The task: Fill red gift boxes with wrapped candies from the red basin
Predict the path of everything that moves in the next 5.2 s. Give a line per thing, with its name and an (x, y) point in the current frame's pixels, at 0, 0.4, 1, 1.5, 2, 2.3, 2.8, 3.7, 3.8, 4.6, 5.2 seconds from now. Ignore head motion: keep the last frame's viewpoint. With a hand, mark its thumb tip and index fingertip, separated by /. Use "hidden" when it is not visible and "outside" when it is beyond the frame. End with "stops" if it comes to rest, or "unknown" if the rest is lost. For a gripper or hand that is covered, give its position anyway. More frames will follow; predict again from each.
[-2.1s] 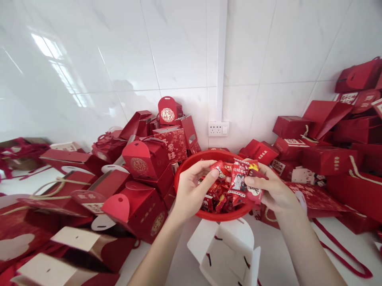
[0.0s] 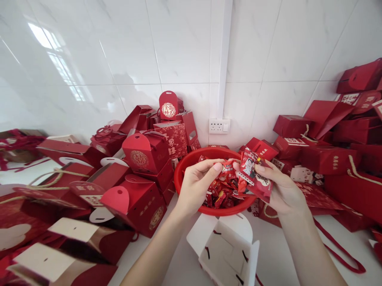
small red square candy packet: (227, 167) (225, 167) (226, 169) (227, 169) (228, 168) (228, 169) (226, 169) (231, 178) (231, 177) (234, 174) (238, 177)
red candy with white lettering and patterned ends: (248, 166) (245, 170) (248, 169) (247, 170) (246, 171) (246, 171) (255, 175) (254, 178) (255, 177) (255, 176) (258, 179)
dark red snack packet with white round emblem: (262, 184) (262, 187) (264, 187) (265, 187) (263, 186) (262, 185) (271, 194) (266, 195) stops
red packet with bride and groom picture and yellow text: (262, 162) (261, 163) (263, 163) (263, 163) (261, 162) (261, 163) (274, 166) (268, 169) (267, 166) (267, 164) (267, 167)
left hand: (224, 164)/(226, 162) (222, 164)/(223, 162) (226, 166)/(227, 176) (227, 167)/(227, 171) (227, 168)/(227, 169) (226, 168)/(226, 170) (225, 168)/(223, 167) (231, 173)/(230, 175) (231, 171)/(232, 173) (236, 181)/(235, 171) (237, 185)/(237, 173)
right hand: (252, 165)/(245, 159) (250, 169)/(243, 159) (252, 170)/(245, 161) (251, 170)/(245, 161) (249, 170)/(243, 160) (249, 170)/(243, 160) (259, 179)/(256, 163) (257, 185)/(252, 171) (258, 182)/(252, 169) (261, 181)/(255, 162) (265, 185)/(254, 170)

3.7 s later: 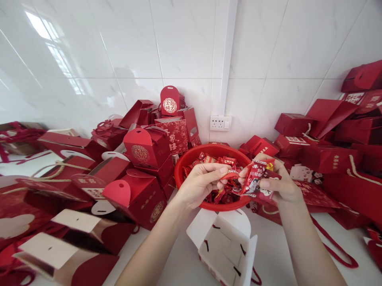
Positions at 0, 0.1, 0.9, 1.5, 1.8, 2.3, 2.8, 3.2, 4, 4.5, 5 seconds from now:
small red square candy packet: (232, 174) (232, 173) (235, 170) (239, 173) (238, 175) (230, 204) (233, 248) stops
red candy with white lettering and patterned ends: (255, 175) (256, 174) (256, 173) (259, 176) (259, 177) (266, 184) (248, 180) (242, 177) (237, 169) (230, 175) (231, 177)
dark red snack packet with white round emblem: (266, 191) (266, 191) (267, 189) (268, 190) (267, 191) (276, 200) (268, 203) (263, 200) (261, 194) (273, 192) (273, 202)
red packet with bride and groom picture and yellow text: (269, 166) (268, 164) (268, 161) (268, 164) (268, 166) (278, 172) (265, 174) (262, 173) (262, 170) (262, 170) (263, 180)
left hand: (232, 169)/(231, 172) (232, 168)/(232, 170) (236, 177)/(236, 168) (238, 181)/(238, 170) (237, 183)/(238, 171) (232, 209)/(239, 205) (240, 215)/(240, 209) (242, 183)/(242, 178) (239, 178)/(239, 170) (225, 178)/(228, 178) (221, 174)/(232, 173)
right hand: (258, 181)/(253, 168) (259, 179)/(253, 166) (262, 177)/(256, 160) (265, 182)/(255, 167) (266, 184)/(254, 170) (272, 193)/(264, 178) (249, 193)/(248, 179) (246, 190)/(245, 178) (246, 178)/(245, 169) (256, 176)/(249, 165) (252, 188)/(245, 178)

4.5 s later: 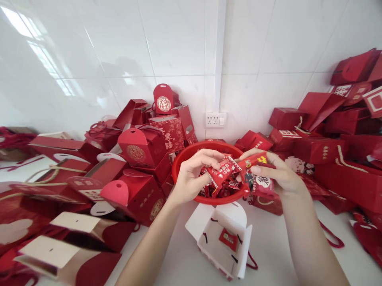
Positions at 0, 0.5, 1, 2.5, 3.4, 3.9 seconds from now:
red candy with white lettering and patterned ends: (224, 170) (224, 171) (227, 163) (231, 157) (231, 157) (230, 161)
dark red snack packet with white round emblem: (263, 184) (263, 192) (264, 194) (249, 176) (249, 182) (248, 185)
red packet with bride and groom picture and yellow text: (254, 164) (254, 172) (256, 176) (258, 159) (256, 162) (252, 164)
left hand: (219, 173)/(221, 172) (215, 169)/(226, 167) (220, 159)/(220, 163) (227, 168)/(224, 152) (217, 163)/(223, 157) (214, 162)/(218, 164)
right hand: (248, 169)/(242, 159) (244, 181)/(237, 172) (245, 181)/(238, 174) (241, 157)/(240, 148) (239, 162)/(236, 144) (235, 167)/(230, 155)

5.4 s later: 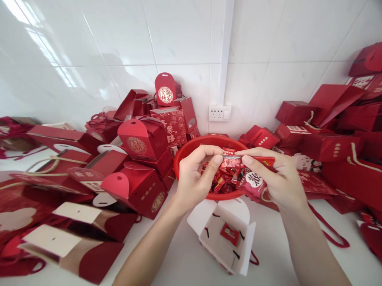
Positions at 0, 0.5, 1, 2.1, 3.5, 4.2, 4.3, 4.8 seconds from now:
red packet with bride and groom picture and yellow text: (263, 162) (268, 163) (267, 162) (268, 161) (271, 162) (272, 163) stops
left hand: (220, 156)/(224, 156) (231, 164)/(228, 152) (234, 168)/(229, 158) (232, 164)/(234, 155) (230, 163)/(234, 154) stops
right hand: (242, 156)/(235, 155) (245, 155)/(238, 154) (245, 153)/(238, 155) (244, 156)/(242, 145) (247, 154)/(248, 161) (247, 153)/(245, 163) stops

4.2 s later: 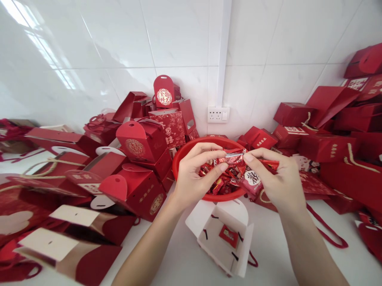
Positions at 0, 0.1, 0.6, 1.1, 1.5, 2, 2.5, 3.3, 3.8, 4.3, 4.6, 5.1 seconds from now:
dark red snack packet with white round emblem: (252, 180) (253, 180) (255, 182) stops
right hand: (244, 154)/(242, 164) (244, 154)/(242, 163) (244, 155)/(242, 166) (240, 161)/(242, 163) (241, 160)/(241, 163) (241, 160)/(245, 167) (243, 158)/(246, 169) (242, 156)/(243, 165) (242, 156)/(243, 166) (242, 158)/(244, 168) stops

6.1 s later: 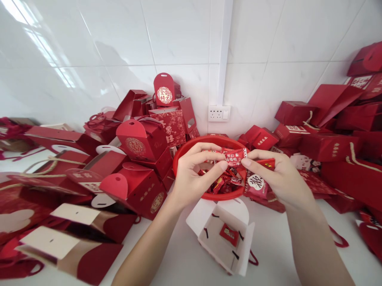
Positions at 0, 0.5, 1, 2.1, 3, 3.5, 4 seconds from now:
red candy with white lettering and patterned ends: (233, 157) (231, 160) (230, 172) (222, 241) hidden hidden hidden
dark red snack packet with white round emblem: (256, 184) (256, 184) (271, 185) (246, 179) (226, 244) stops
red packet with bride and groom picture and yellow text: (266, 164) (266, 165) (278, 164) (257, 164) (251, 168) (244, 163) (244, 167)
left hand: (226, 164)/(228, 159) (223, 156)/(219, 153) (222, 166)/(222, 164) (250, 186)/(236, 178) (229, 215)/(229, 225) (236, 171)/(224, 180) (235, 174)/(234, 175)
right hand: (240, 159)/(240, 166) (240, 163)/(242, 169) (252, 161)/(254, 167) (242, 149)/(238, 157) (247, 154)/(246, 153) (250, 150)/(254, 150) (251, 150)/(253, 151)

